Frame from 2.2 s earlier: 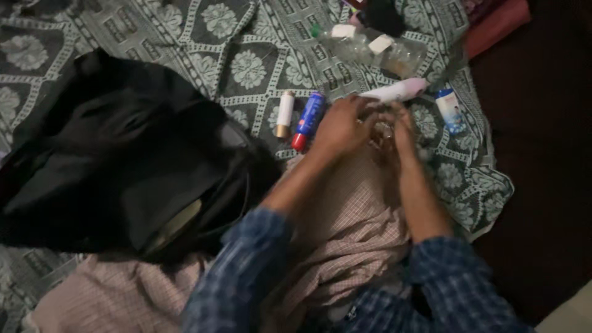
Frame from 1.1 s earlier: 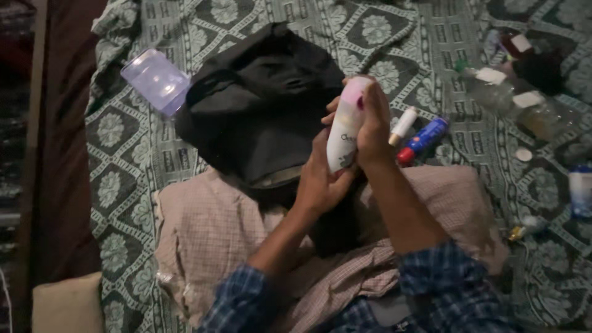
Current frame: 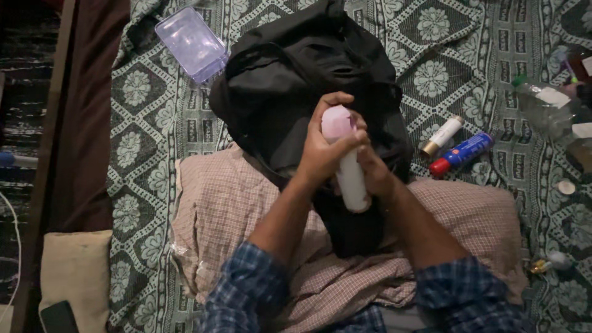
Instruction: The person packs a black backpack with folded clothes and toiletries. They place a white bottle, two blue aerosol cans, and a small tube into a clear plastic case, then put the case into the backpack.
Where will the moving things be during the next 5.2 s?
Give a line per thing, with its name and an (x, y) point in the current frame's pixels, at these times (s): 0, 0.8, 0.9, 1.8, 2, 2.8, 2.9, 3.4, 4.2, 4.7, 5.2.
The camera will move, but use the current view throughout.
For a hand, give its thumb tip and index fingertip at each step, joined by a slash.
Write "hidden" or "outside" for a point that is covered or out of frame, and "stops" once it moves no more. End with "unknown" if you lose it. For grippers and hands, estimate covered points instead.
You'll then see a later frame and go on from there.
white bottle with pink cap: (346, 159) (327, 140) (325, 139) (334, 123) (330, 128) (334, 130) (340, 125) (364, 112) (324, 106) (301, 100) (404, 121)
left hand: (357, 134)/(347, 104) (307, 120)/(320, 97) (304, 119)/(320, 98) (305, 108)/(296, 88) (304, 116)/(298, 82) (340, 114)/(316, 84) (359, 127)/(334, 93) (350, 133)/(349, 101) (318, 104)/(343, 112) (288, 107)/(312, 95) (345, 121)/(363, 116)
right hand: (366, 146)/(333, 135) (348, 167)/(325, 140) (341, 168)/(332, 142) (348, 149)/(354, 122) (350, 150)/(344, 127) (356, 150)/(337, 128) (366, 144)/(346, 126) (359, 126)/(387, 92) (336, 168)/(358, 139) (339, 174)/(346, 127) (383, 149)/(388, 109)

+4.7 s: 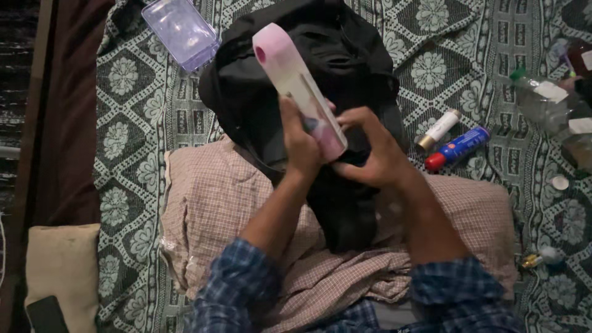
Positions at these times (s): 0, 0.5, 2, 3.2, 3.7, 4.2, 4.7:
white bottle with pink cap: (300, 93) (408, 118) (412, 78) (408, 69) (392, 76) (386, 89) (386, 89)
black backpack: (298, 93) (298, 93) (321, 102) (328, 105) (319, 119) (315, 123) (320, 118)
left hand: (287, 100)/(311, 89) (344, 115)/(362, 110) (363, 20)/(348, 3) (353, 27)/(331, 12) (345, 35)/(322, 31) (358, 37)/(333, 30) (359, 42)/(333, 19)
right hand: (337, 168)/(345, 121) (382, 144)/(387, 103) (382, 109)/(400, 94) (389, 101)/(400, 86) (381, 104)/(405, 68) (384, 118)/(396, 87) (386, 111)/(403, 83)

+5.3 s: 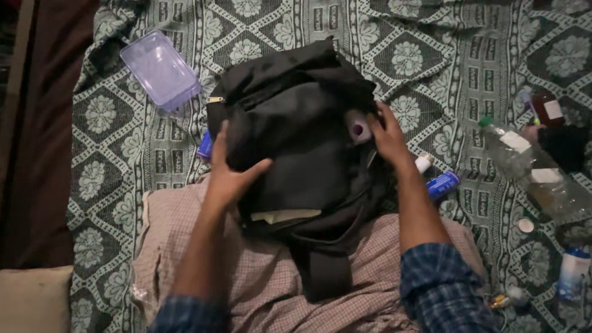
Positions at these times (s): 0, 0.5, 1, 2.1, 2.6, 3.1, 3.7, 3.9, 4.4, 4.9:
black backpack: (298, 148) (299, 145) (301, 142) (296, 134) (296, 129) (287, 124) (288, 126) (287, 127) (287, 131) (297, 126)
left hand: (267, 158)/(222, 116) (232, 95)/(216, 98) (233, 84)/(215, 85) (337, 197)/(349, 157) (345, 197)/(346, 180) (349, 200)/(344, 183) (344, 191)/(341, 177) (332, 183)/(331, 145) (332, 187)/(330, 150) (309, 201)/(306, 156)
right hand: (370, 117)/(375, 104) (366, 114)/(379, 89) (359, 68)/(371, 59) (378, 154)/(381, 114) (376, 142)/(388, 116) (383, 120)/(385, 120) (377, 157)/(379, 155) (374, 155)/(376, 151) (369, 154)/(371, 151) (360, 145)/(362, 140)

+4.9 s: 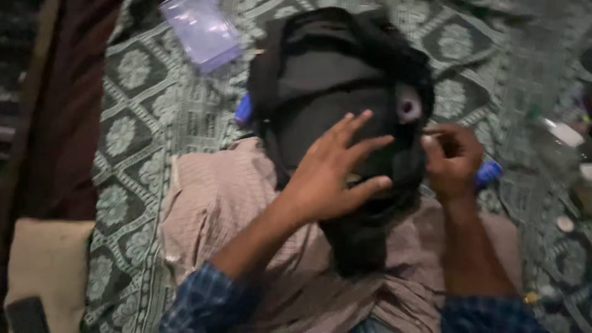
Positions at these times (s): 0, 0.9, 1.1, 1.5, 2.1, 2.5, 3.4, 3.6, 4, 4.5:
clear purple plastic case: (201, 32) (208, 35) (201, 33) (215, 40) (377, 150) (369, 158) (376, 156) (379, 157) (380, 162) (361, 150)
left hand: (384, 185)/(386, 139) (171, 42)/(174, 45) (188, 42)/(178, 40) (183, 70)/(190, 51) (329, 162)/(317, 130) (322, 167)/(311, 133) (332, 159)/(319, 126) (333, 163)/(320, 129) (336, 161)/(326, 128) (316, 147)/(308, 118)
right hand: (427, 136)/(428, 131) (223, 36)/(233, 18) (218, 41)/(224, 21) (248, 53)/(246, 16) (421, 135)/(425, 119) (416, 137)/(419, 124) (355, 194)/(357, 184) (354, 196)/(355, 185) (347, 201)/(351, 192) (386, 194)/(390, 173)

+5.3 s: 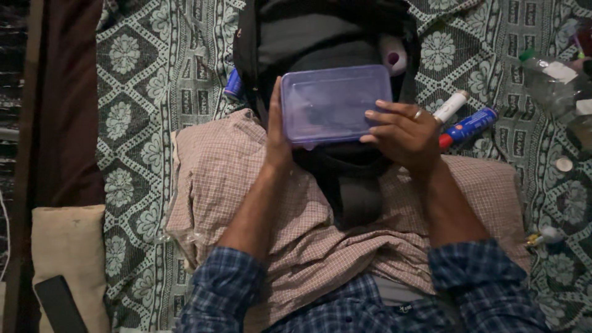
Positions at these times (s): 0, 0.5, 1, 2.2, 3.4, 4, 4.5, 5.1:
clear purple plastic case: (337, 105) (353, 113) (351, 80) (354, 75) (345, 69) stops
blue aerosol can with red cap: (468, 128) (468, 128) (468, 128) (468, 128) (468, 128) (494, 124) (525, 102) (312, 112)
left hand: (277, 104)/(279, 78) (329, 144)/(296, 82) (333, 154)/(293, 83) (297, 115)/(292, 88) (491, 138)/(493, 122) (487, 132)/(493, 115) (517, 102)/(512, 53) (293, 116)/(290, 94)
right hand: (362, 136)/(378, 130) (415, 83)/(420, 89) (386, 28)/outside (409, 102)/(411, 83) (554, 96)/(556, 81) (494, 117)/(498, 113) (509, 130)/(508, 83) (310, 123)/(334, 72)

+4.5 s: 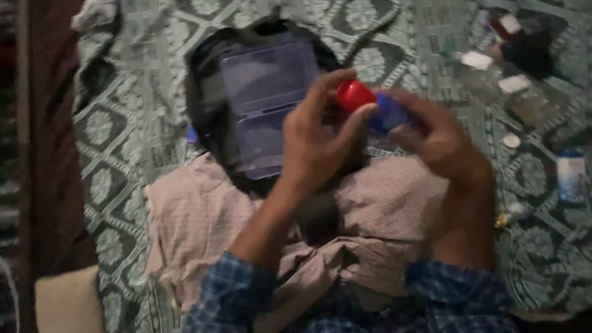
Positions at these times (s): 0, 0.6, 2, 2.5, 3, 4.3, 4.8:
clear purple plastic case: (273, 106) (273, 106) (280, 105) (276, 102) (281, 112) (280, 114) (188, 69)
blue aerosol can with red cap: (379, 109) (241, 148) (247, 161) (230, 142) (227, 136) (223, 135) (118, 110)
left hand: (370, 112)/(350, 74) (232, 154)/(227, 135) (223, 148)/(225, 134) (219, 132)/(198, 108) (230, 149)/(208, 126) (248, 166)/(205, 128) (154, 133)/(91, 106)
right hand: (395, 132)/(387, 92) (240, 158)/(253, 110) (255, 169)/(247, 150) (258, 163)/(252, 144) (253, 167)/(245, 151) (247, 167)/(241, 154) (250, 155)/(248, 149)

